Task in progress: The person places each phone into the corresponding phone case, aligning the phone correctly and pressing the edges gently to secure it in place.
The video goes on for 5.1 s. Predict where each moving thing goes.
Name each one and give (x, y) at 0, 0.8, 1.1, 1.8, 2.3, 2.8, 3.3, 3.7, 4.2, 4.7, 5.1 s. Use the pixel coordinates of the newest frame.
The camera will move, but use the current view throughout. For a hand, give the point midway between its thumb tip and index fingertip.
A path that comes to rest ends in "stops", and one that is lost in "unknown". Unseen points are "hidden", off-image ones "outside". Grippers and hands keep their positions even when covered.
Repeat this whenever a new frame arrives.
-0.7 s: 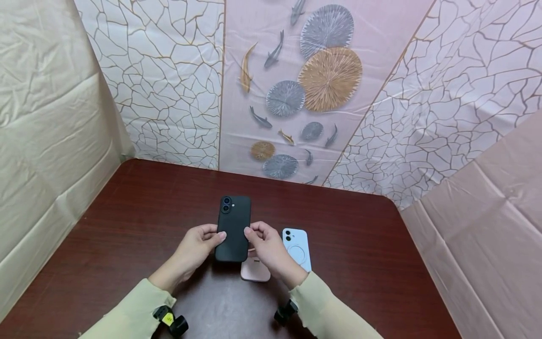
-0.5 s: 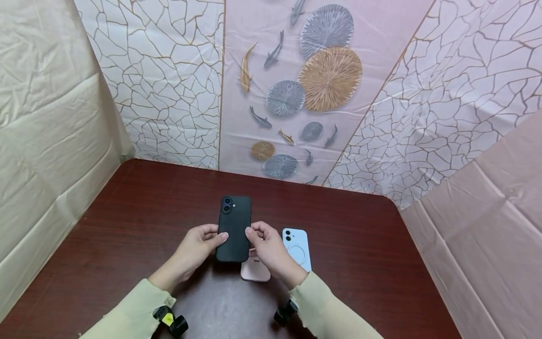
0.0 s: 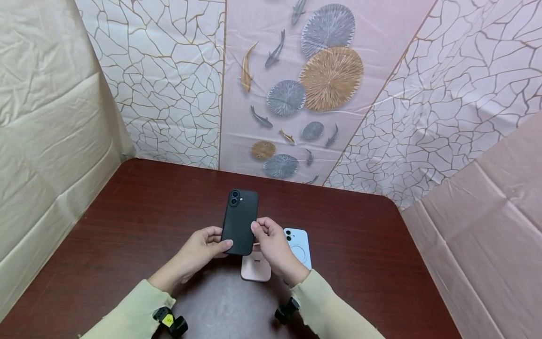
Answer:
phone in black case: (240, 222) (240, 223) (235, 226) (228, 227) (228, 226) (223, 224) (223, 235) (215, 241) (208, 247) stops
left hand: (238, 238) (238, 238) (234, 228) (227, 225) (225, 223) (221, 222) (222, 230) (212, 231) (208, 239) (207, 242) (206, 247)
right hand: (256, 224) (256, 224) (252, 227) (245, 233) (243, 235) (240, 242) (241, 231) (234, 238) (227, 243) stops

